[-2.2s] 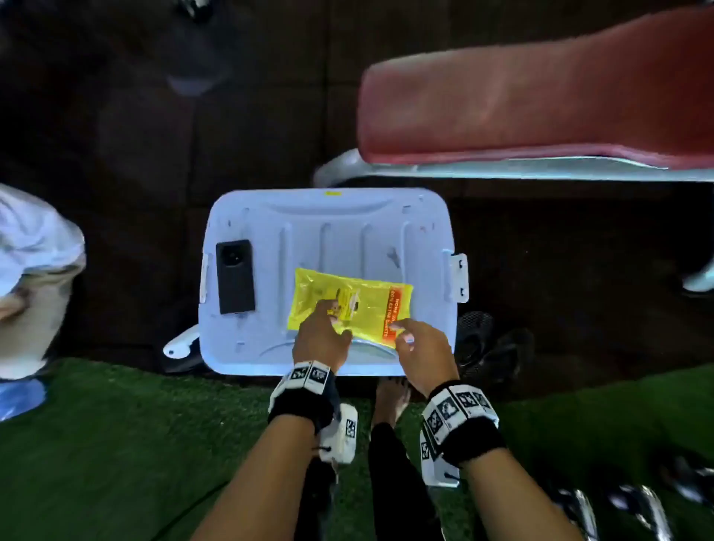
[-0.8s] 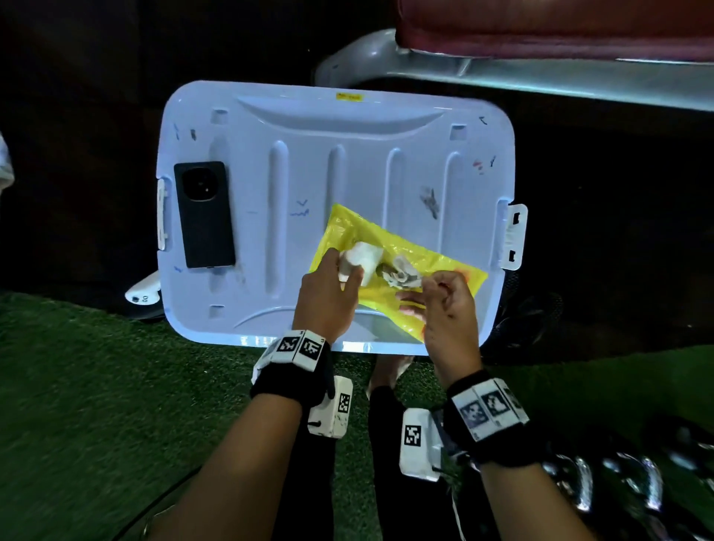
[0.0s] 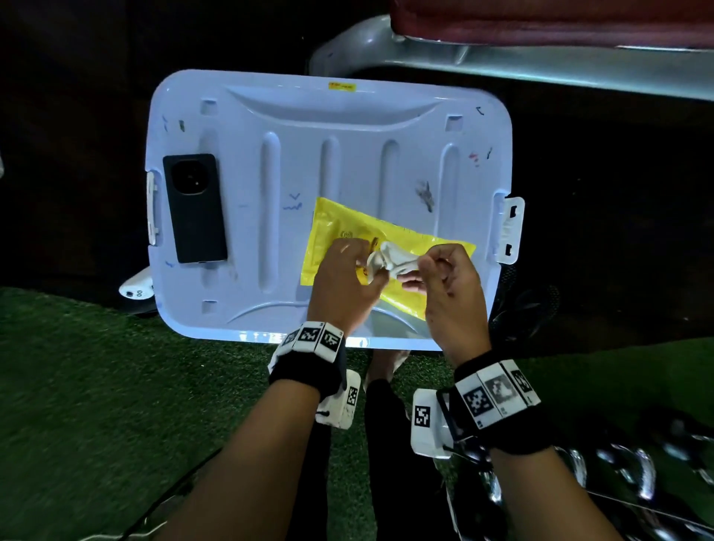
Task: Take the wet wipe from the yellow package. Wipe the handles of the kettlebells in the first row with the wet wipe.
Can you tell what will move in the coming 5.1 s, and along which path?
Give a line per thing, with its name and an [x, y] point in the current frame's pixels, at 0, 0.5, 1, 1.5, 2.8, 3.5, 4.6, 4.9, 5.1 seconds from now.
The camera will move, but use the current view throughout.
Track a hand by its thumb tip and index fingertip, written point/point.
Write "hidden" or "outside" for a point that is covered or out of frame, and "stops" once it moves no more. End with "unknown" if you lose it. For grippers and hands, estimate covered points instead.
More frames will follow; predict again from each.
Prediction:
yellow wet wipe package: [385, 257] [394, 257] [382, 256] [380, 257] [441, 306] hidden hidden hidden hidden
white wet wipe: [397, 261] [438, 265] [420, 247] [428, 260] [537, 534] [508, 505] [494, 488] [491, 499] [491, 499]
small black kettlebell with chrome handle: [482, 496] [482, 496] [482, 496] [482, 496] [482, 496] [482, 459] [482, 459] [482, 464] [483, 467]
left hand: [382, 275]/[373, 259] [379, 256]/[363, 253] [376, 275]/[368, 249] [391, 308]/[395, 256] [470, 473]/[485, 466] [471, 462]/[491, 453] [474, 460]/[494, 453] [473, 461]/[495, 456] [474, 462]/[497, 459]
right hand: [423, 258]/[423, 261] [499, 244]/[500, 248] [421, 265]/[424, 251] [420, 252]/[436, 254] [537, 532]/[547, 537] [506, 509]/[517, 515] [492, 494]/[498, 492] [489, 505]/[498, 507] [488, 503]/[497, 508]

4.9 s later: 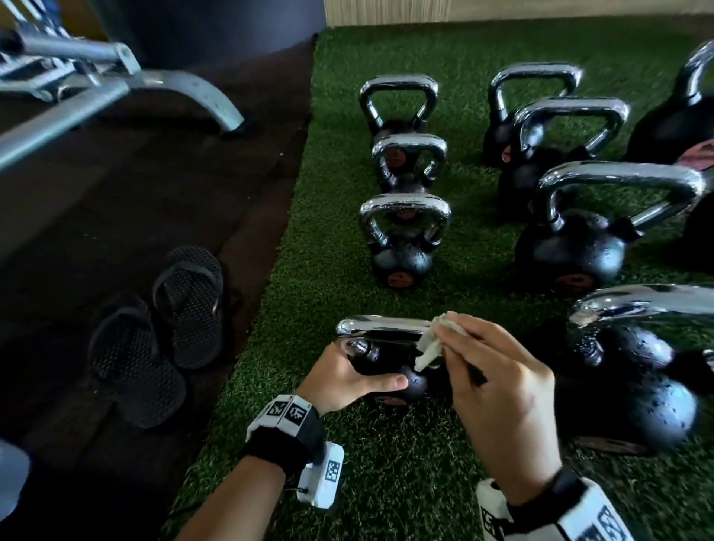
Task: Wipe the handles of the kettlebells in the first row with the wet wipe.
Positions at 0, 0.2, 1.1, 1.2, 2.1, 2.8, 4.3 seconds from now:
white wet wipe: [433, 341] [443, 342] [428, 418] [416, 421] [403, 316] [339, 336] [385, 288]
small black kettlebell with chrome handle: [387, 358] [390, 357] [398, 356] [398, 356] [416, 355] [401, 358] [395, 337]
left hand: [405, 377]/[398, 332] [407, 375]/[401, 328] [389, 403]/[394, 415] [387, 387]/[412, 388] [389, 326]/[390, 298] [324, 333]/[326, 313] [383, 290]/[386, 274]
right hand: [453, 346]/[446, 326] [460, 349]/[458, 329] [441, 424]/[436, 412] [428, 428]/[431, 414] [405, 356]/[415, 347] [409, 362]/[419, 353] [400, 353]/[411, 315]

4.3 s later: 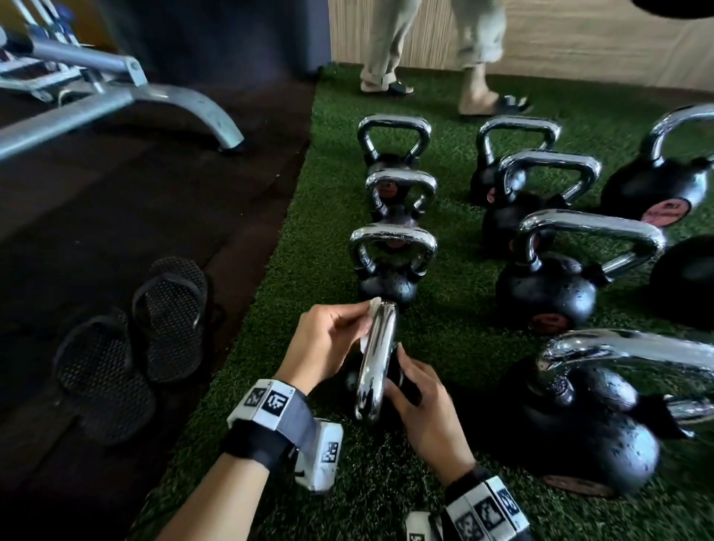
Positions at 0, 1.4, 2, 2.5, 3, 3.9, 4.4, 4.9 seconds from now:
white wet wipe: [370, 316] [348, 441] [366, 369] [410, 352] [395, 323] [370, 385] [373, 426] [379, 433]
small black kettlebell with chrome handle: [377, 366] [380, 375] [384, 382] [384, 382] [378, 366] [370, 361] [372, 362] [372, 373]
left hand: [369, 318]/[373, 302] [360, 428]/[366, 414] [365, 359]/[365, 347] [352, 432]/[365, 329] [393, 429]/[383, 346] [388, 422]/[387, 361] [374, 413]/[380, 362] [378, 429]/[385, 347]
right hand: [381, 382]/[394, 344] [384, 383]/[398, 345] [382, 382]/[393, 333] [419, 348]/[426, 328] [398, 318]/[397, 298] [373, 381]/[374, 354] [370, 411]/[369, 403] [372, 406]/[363, 408]

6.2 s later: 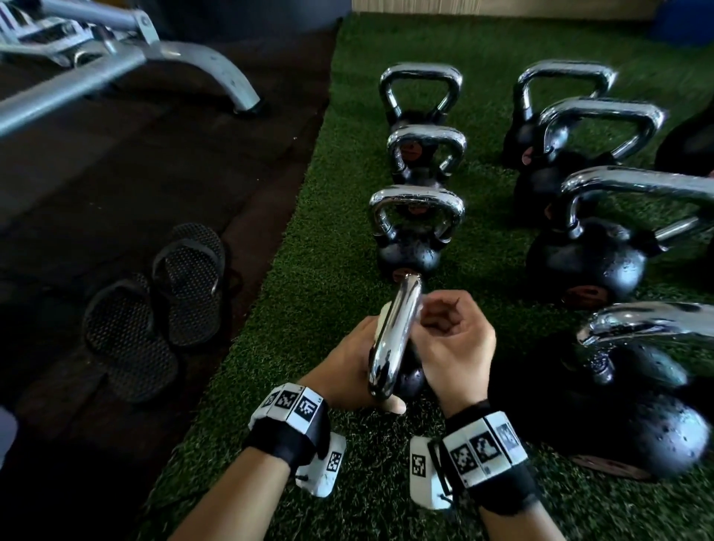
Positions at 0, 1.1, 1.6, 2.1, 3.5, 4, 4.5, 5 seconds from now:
white wet wipe: [386, 318] [412, 326] [436, 374] [513, 209] [428, 180] [443, 194] [460, 197] [459, 231]
small black kettlebell with chrome handle: [397, 344] [390, 341] [382, 355] [388, 326] hidden hidden hidden hidden
left hand: [402, 410]/[404, 315] [411, 388]/[361, 295] [368, 361]/[364, 343] [346, 280]/[358, 232] [418, 235]/[424, 225] [415, 240]/[427, 229] [412, 234]/[420, 242] [413, 234]/[419, 238]
right hand: [405, 320]/[422, 303] [410, 308]/[393, 264] [433, 361]/[442, 315] [491, 208]/[500, 186] [432, 184]/[416, 180] [442, 198]/[433, 187] [458, 204]/[453, 189] [463, 233]/[461, 233]

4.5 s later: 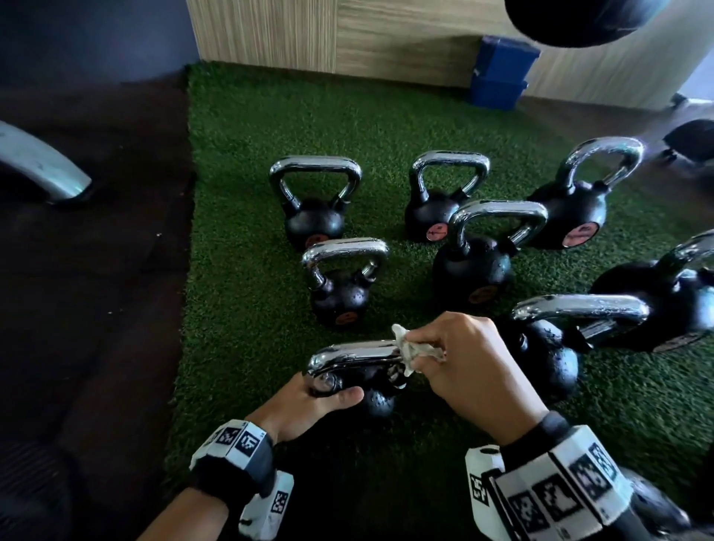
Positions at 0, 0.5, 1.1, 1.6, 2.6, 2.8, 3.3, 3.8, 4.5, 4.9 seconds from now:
white wet wipe: [415, 350] [415, 379] [402, 327] [356, 338] [323, 359] [304, 367] [310, 392] [335, 342] [349, 334] [358, 345]
left hand: [362, 394]/[365, 383] [362, 391]/[365, 383] [313, 316]/[323, 287] [346, 334]/[355, 317] [318, 365]/[321, 334] [298, 372]/[300, 345] [311, 396]/[307, 377] [336, 340]/[332, 330] [356, 326]/[354, 314] [359, 345]/[359, 337]
right hand: [416, 360]/[403, 339] [422, 381]/[418, 380] [413, 346]/[405, 319] [388, 344]/[409, 303] [380, 405]/[391, 384] [381, 405]/[392, 384] [379, 401]/[389, 378] [394, 433]/[394, 424] [363, 378]/[368, 368] [361, 375]/[366, 368]

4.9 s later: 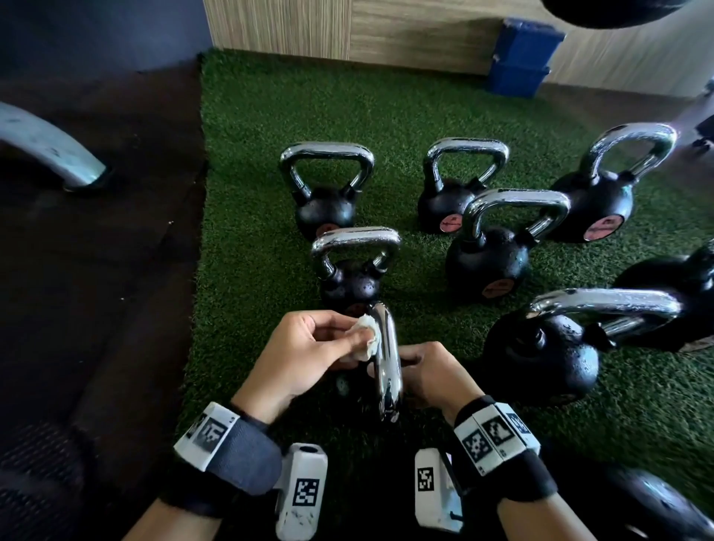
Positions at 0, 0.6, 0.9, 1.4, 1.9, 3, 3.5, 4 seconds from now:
white wet wipe: [366, 337] [373, 414] [363, 413] [348, 323] [409, 305] [375, 293] [333, 328] [341, 366]
small black kettlebell with chrome handle: [377, 366] [377, 363] [377, 365] [376, 370] [376, 370] [365, 355] [340, 343] [333, 336]
left hand: [367, 337]/[367, 329] [382, 422]/[379, 399] [373, 426]/[373, 401] [346, 334]/[334, 326] [354, 406]/[353, 316] [381, 410]/[371, 321] [367, 390]/[371, 340] [364, 392]/[361, 377]
right hand: [369, 368]/[375, 361] [372, 370]/[374, 362] [369, 369]/[375, 363] [363, 346]/[364, 304] [413, 312]/[411, 292] [384, 314]/[374, 293] [347, 341]/[331, 327] [341, 376]/[338, 358]

